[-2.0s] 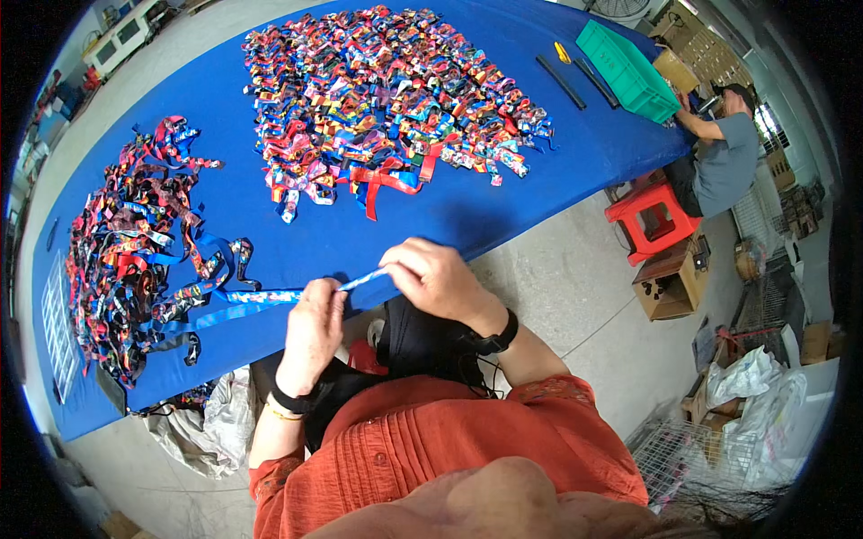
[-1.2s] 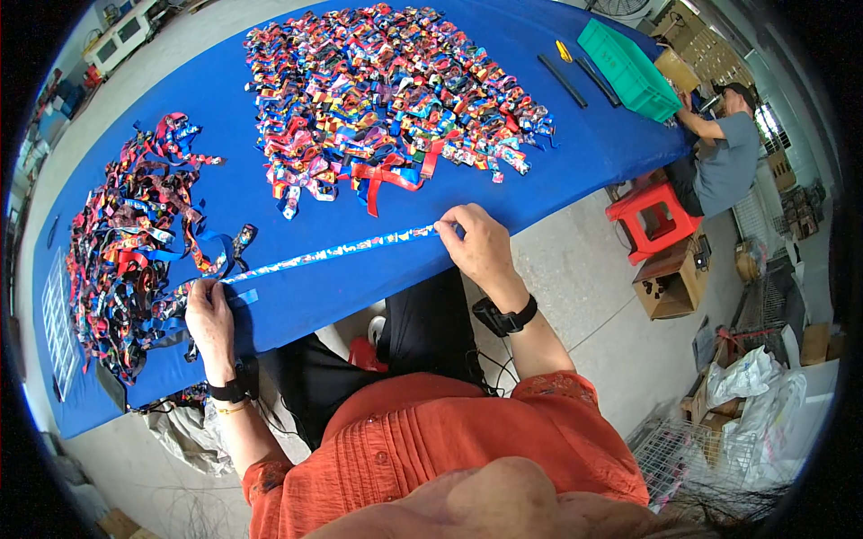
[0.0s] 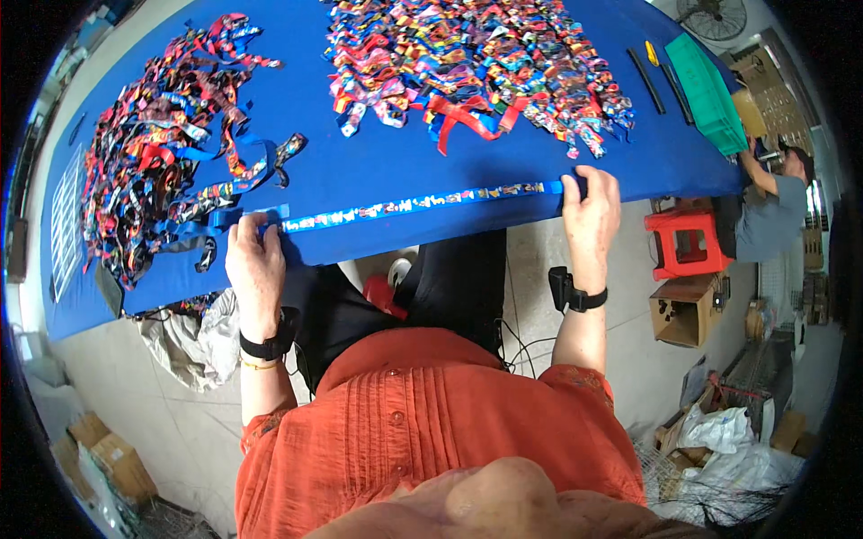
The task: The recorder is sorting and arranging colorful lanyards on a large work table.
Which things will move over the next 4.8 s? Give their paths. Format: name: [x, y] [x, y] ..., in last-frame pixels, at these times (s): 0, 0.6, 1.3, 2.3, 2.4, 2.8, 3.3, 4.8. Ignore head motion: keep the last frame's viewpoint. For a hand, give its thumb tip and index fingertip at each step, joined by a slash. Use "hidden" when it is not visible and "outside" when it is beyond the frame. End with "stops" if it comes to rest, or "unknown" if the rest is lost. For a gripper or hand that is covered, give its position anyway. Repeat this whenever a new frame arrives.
blue printed lanyard strap: [402, 206] [403, 208] [422, 205] [435, 209] [436, 208] [435, 205] [407, 204] [347, 125]
left hand: [270, 228]/[262, 221] [361, 238]/[353, 219] [306, 222]/[301, 224] [296, 237]/[294, 238] [299, 237]/[296, 236] [306, 228]/[303, 229] [318, 221]/[312, 220] [338, 117]/[348, 116]
right hand: [571, 179]/[583, 170] [431, 208]/[435, 206] [544, 184]/[548, 184] [541, 177]/[544, 180] [544, 176]/[547, 179] [548, 172]/[550, 176] [455, 186]/[456, 183] [355, 107]/[359, 108]

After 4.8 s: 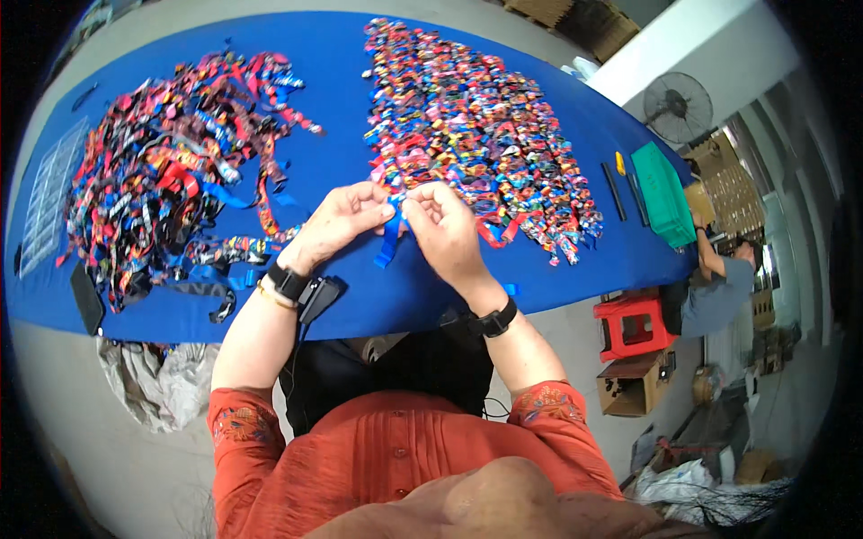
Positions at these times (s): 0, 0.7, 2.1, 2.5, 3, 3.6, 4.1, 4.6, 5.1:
blue printed lanyard strap: [396, 216] [390, 209] [375, 200] [375, 214] [353, 226] [375, 226] [382, 217] [385, 229] [386, 230]
left hand: [391, 206]/[395, 207] [374, 189]/[379, 192] [332, 160]/[333, 157] [340, 168]/[345, 167] [349, 189]/[358, 181] [363, 187]/[365, 186] [355, 177]/[361, 174] [361, 188]/[367, 179] [368, 194]/[373, 181]
right hand: [409, 203]/[411, 204] [381, 184]/[383, 173] [396, 243]/[400, 216] [404, 225]/[403, 196] [399, 211]/[392, 188] [407, 201]/[396, 203] [406, 181]/[398, 177] [408, 199]/[405, 173] [405, 215]/[409, 187]

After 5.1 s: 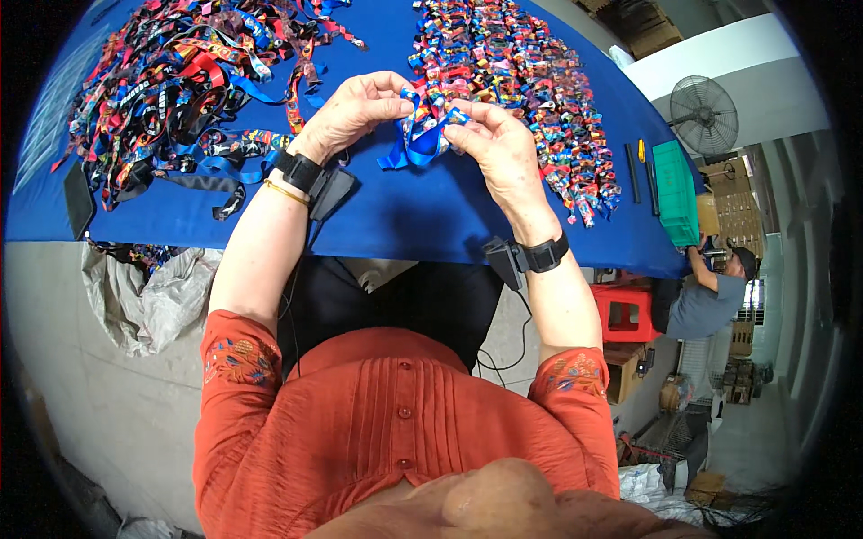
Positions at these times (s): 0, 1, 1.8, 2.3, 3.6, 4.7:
blue printed lanyard strap: [421, 144] [413, 143] [441, 176] [439, 231] [421, 213] [412, 193]
left hand: [410, 104]/[416, 94] [399, 93]/[400, 104] [431, 128]/[423, 151] [421, 181]/[412, 205] [432, 150]/[421, 156] [396, 125]/[388, 127]
right hand: [445, 131]/[452, 107] [454, 121]/[442, 120] [493, 148]/[474, 153] [480, 197]/[460, 203] [440, 211]/[427, 210] [456, 172]/[440, 172]

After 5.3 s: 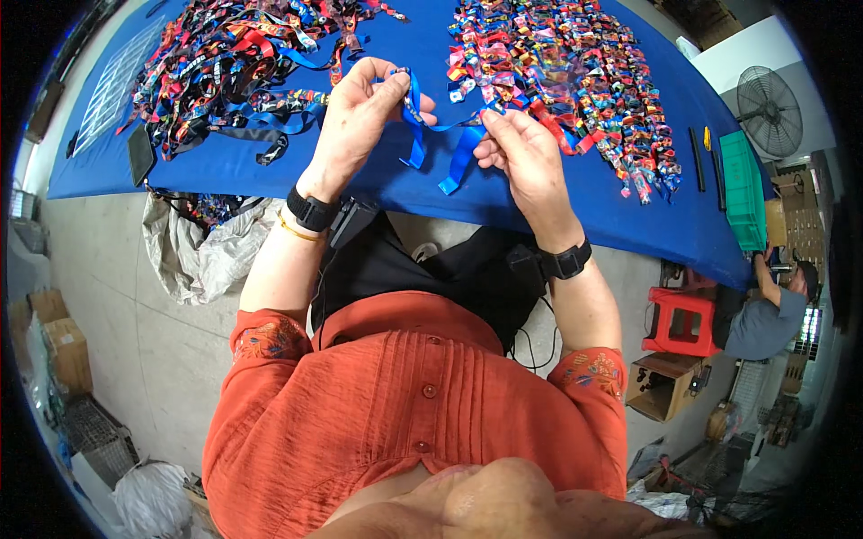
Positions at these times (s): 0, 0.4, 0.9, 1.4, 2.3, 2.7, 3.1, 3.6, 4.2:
blue printed lanyard strap: [440, 129] [436, 150] [433, 160] [436, 161] [448, 154] [447, 155] [450, 122] [453, 118] [453, 132]
left hand: [404, 76]/[408, 78] [424, 95]/[422, 98] [434, 113]/[429, 115] [441, 126]/[439, 126] [450, 134]/[434, 129] [450, 120]/[433, 121] [445, 82]/[432, 89] [436, 73]/[429, 85] [452, 94]/[437, 109]
right hand: [493, 113]/[483, 127] [477, 124]/[469, 127] [468, 133]/[467, 111] [469, 140]/[470, 113] [453, 155]/[460, 120] [460, 130]/[459, 124] [487, 91]/[477, 95] [497, 86]/[490, 94] [486, 101]/[485, 106]

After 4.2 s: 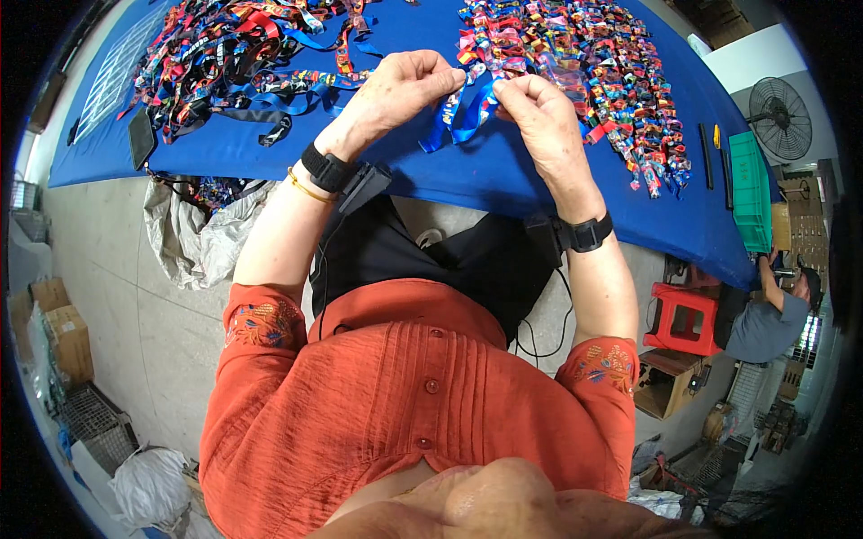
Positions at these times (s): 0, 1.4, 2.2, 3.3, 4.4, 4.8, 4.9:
blue printed lanyard strap: [462, 116] [463, 151] [460, 199] [450, 222] [444, 235] [443, 225] [446, 222]
left hand: [462, 77]/[446, 92] [459, 100]/[456, 111] [453, 180]/[443, 178] [446, 206]/[433, 209] [438, 235]/[433, 212] [434, 221]/[431, 204] [435, 215]/[433, 196]
right hand: [497, 85]/[496, 91] [487, 128]/[493, 129] [479, 192]/[484, 184] [465, 217]/[471, 212] [466, 225]/[472, 222] [466, 219]/[474, 213] [465, 217]/[472, 211]

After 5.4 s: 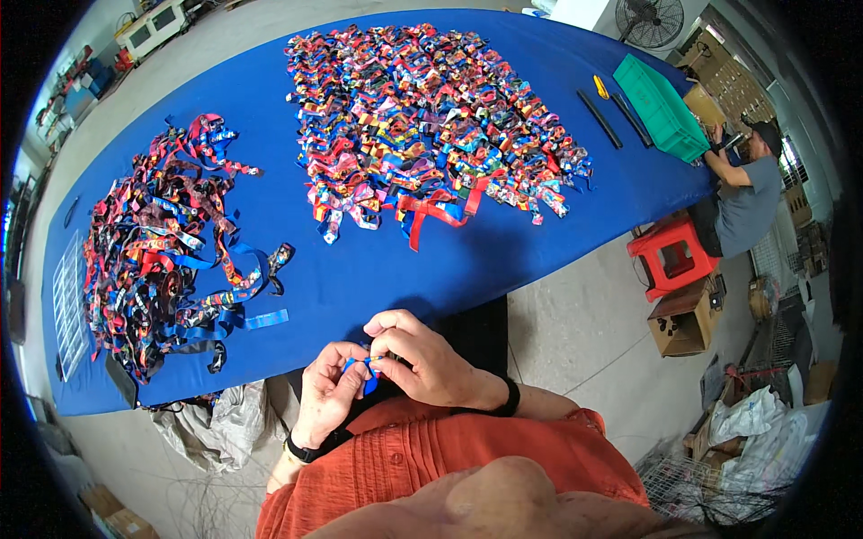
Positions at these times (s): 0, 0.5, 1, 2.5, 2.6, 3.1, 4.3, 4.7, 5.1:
blue printed lanyard strap: [364, 373] [367, 372] [367, 378] [356, 368] [355, 369] [346, 372] [360, 365] stops
left hand: [363, 366]/[364, 360] [381, 375]/[384, 357] [369, 378]/[376, 366] [354, 352]/[347, 355] [352, 353]/[346, 355] [345, 365]/[334, 361] [362, 382]/[338, 379] stops
right hand: [382, 361]/[382, 355] [381, 364]/[382, 354] [378, 357]/[372, 349] [372, 353]/[372, 349] [372, 355]/[371, 351] [375, 378]/[365, 373] [372, 377]/[356, 345] stops

